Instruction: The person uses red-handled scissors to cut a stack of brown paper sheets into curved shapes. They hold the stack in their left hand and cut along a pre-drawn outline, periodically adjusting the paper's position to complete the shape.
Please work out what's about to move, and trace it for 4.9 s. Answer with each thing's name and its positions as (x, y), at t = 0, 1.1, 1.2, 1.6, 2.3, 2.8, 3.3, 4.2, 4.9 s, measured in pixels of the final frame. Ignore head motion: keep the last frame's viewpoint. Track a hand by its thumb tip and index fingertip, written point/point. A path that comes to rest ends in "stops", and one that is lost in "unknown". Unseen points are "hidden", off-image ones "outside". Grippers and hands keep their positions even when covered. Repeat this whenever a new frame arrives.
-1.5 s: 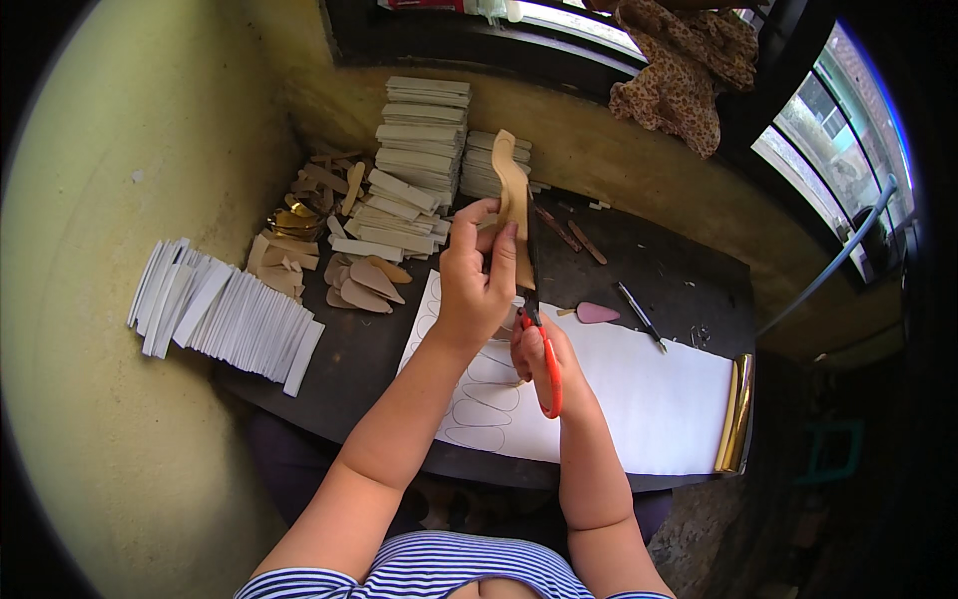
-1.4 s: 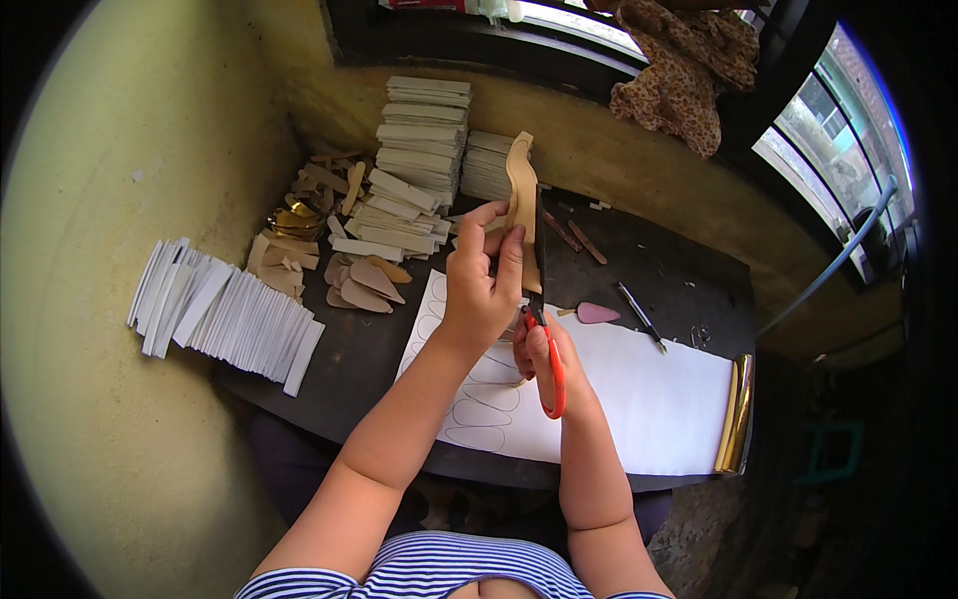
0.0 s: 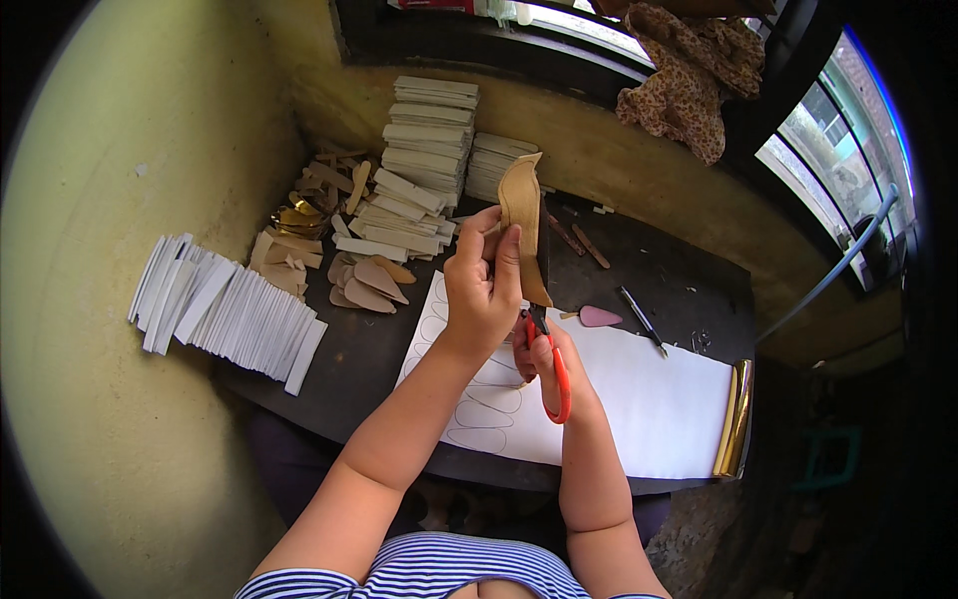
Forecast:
brown paper strip stack: (524, 225) (532, 229) (531, 229) (528, 227) (530, 241) (524, 239) (539, 248) (517, 253) (530, 259)
left hand: (514, 236)/(507, 215) (525, 237)/(517, 217) (524, 237)/(516, 217) (521, 236)/(514, 218) (524, 237)/(514, 233) (519, 235)/(512, 233) (534, 244)/(526, 246) (505, 218)/(507, 235) (519, 230)/(515, 248)

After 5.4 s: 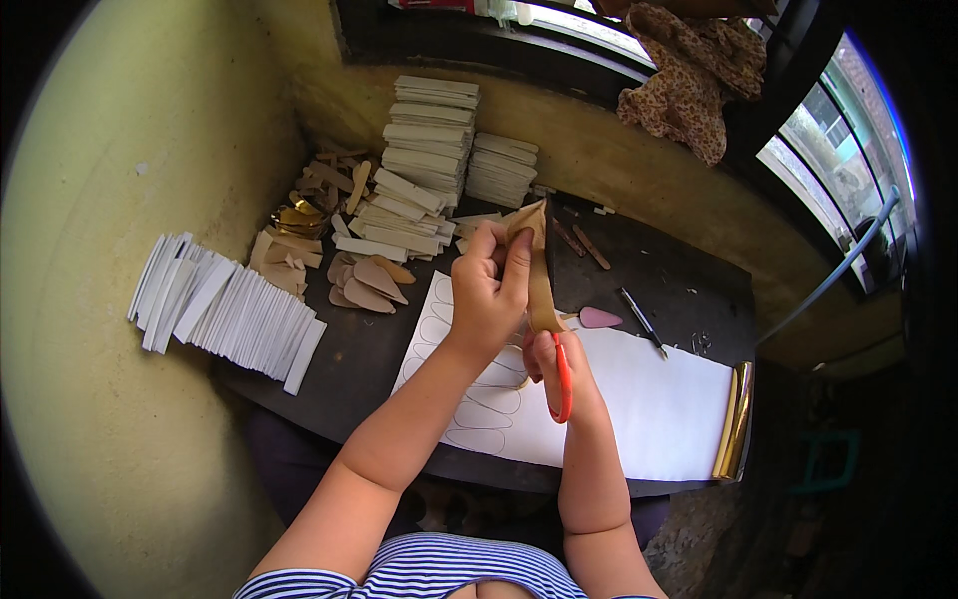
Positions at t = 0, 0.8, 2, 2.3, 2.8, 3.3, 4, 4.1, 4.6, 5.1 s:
left hand: (528, 234)/(523, 251) (535, 238)/(529, 256) (528, 231)/(526, 248) (528, 233)/(525, 249) (527, 230)/(525, 245) (533, 237)/(535, 245) (542, 243)/(548, 250) (541, 241)/(546, 254) (541, 243)/(552, 243) (539, 242)/(549, 251)
right hand: (528, 333)/(518, 334) (528, 331)/(524, 332) (532, 329)/(519, 327) (534, 326)/(520, 328) (532, 324)/(519, 329) (549, 319)/(536, 341) stops

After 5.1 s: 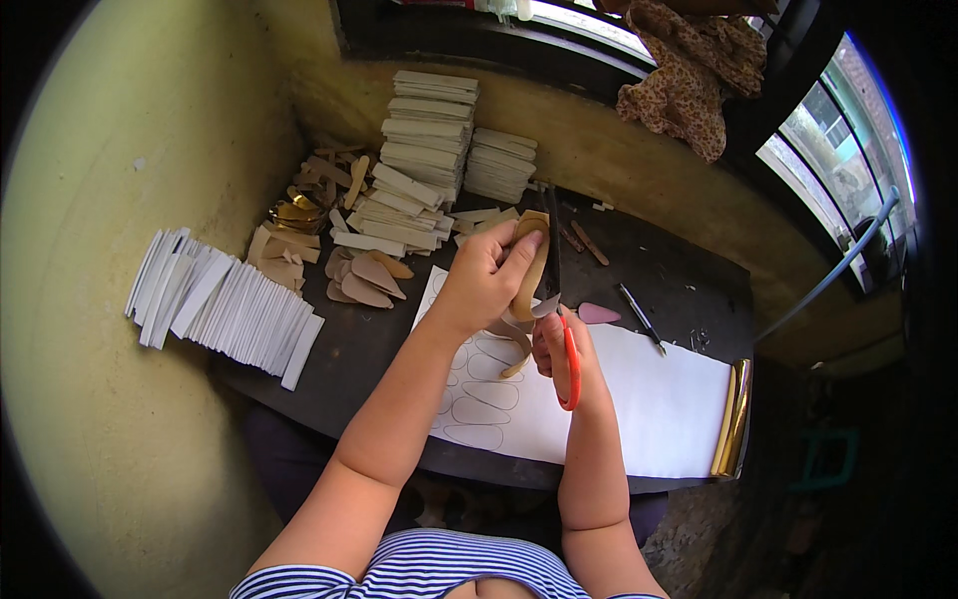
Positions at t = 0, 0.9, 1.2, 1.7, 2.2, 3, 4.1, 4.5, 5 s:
red-handled scissors: (560, 311) (554, 312) (554, 311) (583, 305) (546, 313) (544, 316) (558, 314) stops
brown paper strip stack: (531, 264) (518, 273) (512, 273) (566, 261) (520, 267) (504, 270) (510, 275) (497, 262) (496, 236)
left hand: (536, 236)/(546, 245) (532, 243)/(539, 256) (517, 233)/(531, 239) (572, 299)/(552, 244) (564, 276)/(540, 230) (544, 249)/(539, 252) (548, 256)/(549, 250) (544, 250)/(542, 247) (536, 240)/(541, 236)
right hand: (549, 309)/(538, 334) (542, 316)/(537, 333) (543, 315)/(537, 334) (590, 309)/(549, 327) (528, 317)/(518, 328) (526, 320)/(519, 327) (545, 321)/(533, 331) stops

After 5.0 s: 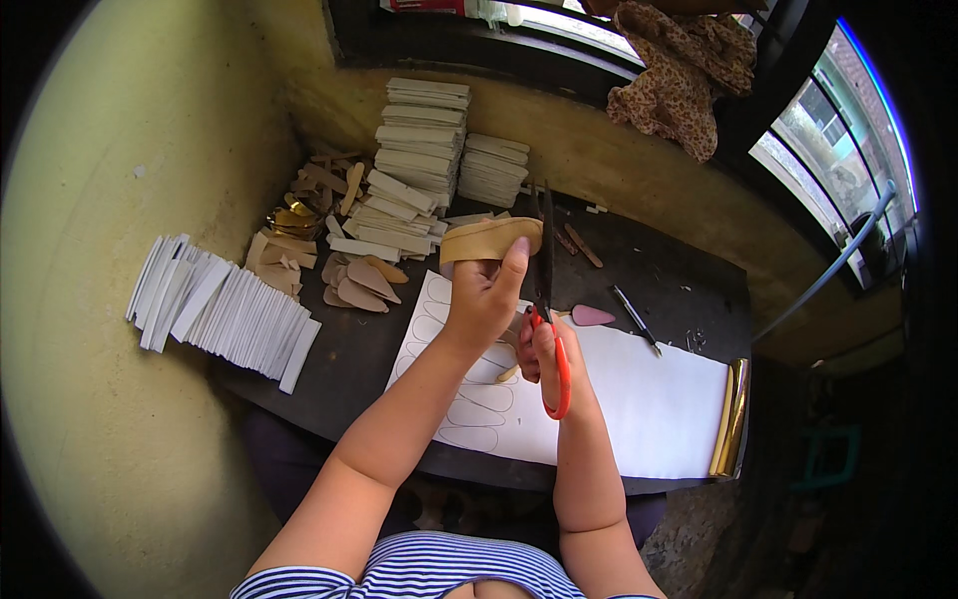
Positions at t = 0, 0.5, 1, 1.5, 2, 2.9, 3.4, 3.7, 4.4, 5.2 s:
brown paper strip stack: (486, 240) (485, 231) (486, 226) (492, 244) (491, 240) (487, 233) (492, 234) (491, 226) stops

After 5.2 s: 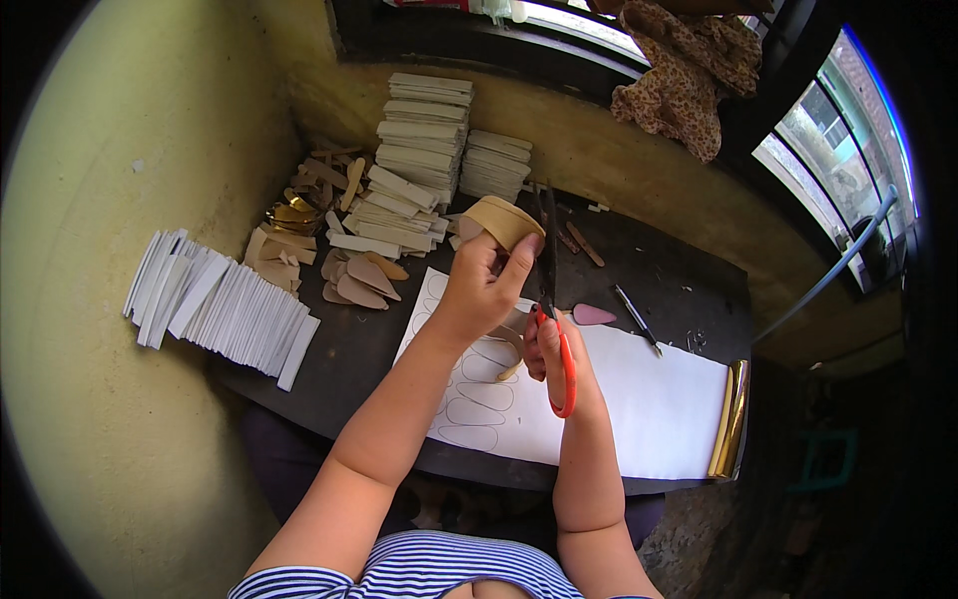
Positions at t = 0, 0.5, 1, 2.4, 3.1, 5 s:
brown paper strip stack: (501, 220) (504, 220) (506, 218) (517, 217) (520, 216) (495, 201)
left hand: (535, 241)/(537, 245) (532, 244)/(536, 245) (530, 245)/(534, 240) (534, 246)/(539, 239) (530, 241)/(536, 229) (496, 213)/(489, 196)
right hand: (550, 318)/(531, 337) (547, 320)/(530, 338) (549, 314)/(534, 340) (554, 317)/(532, 337) (552, 319)/(532, 338) (513, 327)/(518, 345)

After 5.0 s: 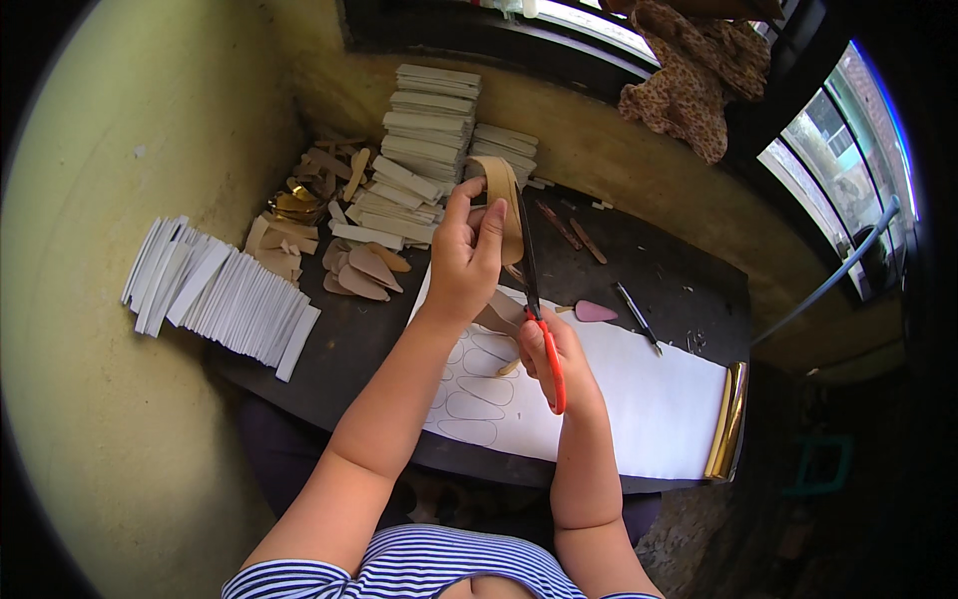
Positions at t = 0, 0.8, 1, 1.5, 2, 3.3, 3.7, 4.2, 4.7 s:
brown paper strip stack: (501, 195) (513, 198) (511, 198) (507, 196) (517, 203) (525, 206) (522, 205) (538, 214) (544, 214)
left hand: (502, 206)/(496, 189) (514, 216)/(506, 194) (510, 215)/(506, 194) (508, 211)/(497, 188) (518, 217)/(503, 191) (523, 221)/(514, 197) (521, 221)/(507, 190) (534, 232)/(523, 200) (541, 238)/(530, 205)
right hand: (516, 321)/(520, 340) (535, 320)/(520, 338) (531, 318)/(520, 337) (529, 318)/(521, 338) (534, 319)/(520, 337) (530, 317)/(521, 334) (529, 320)/(524, 336) (546, 313)/(530, 332) (547, 313)/(532, 329)

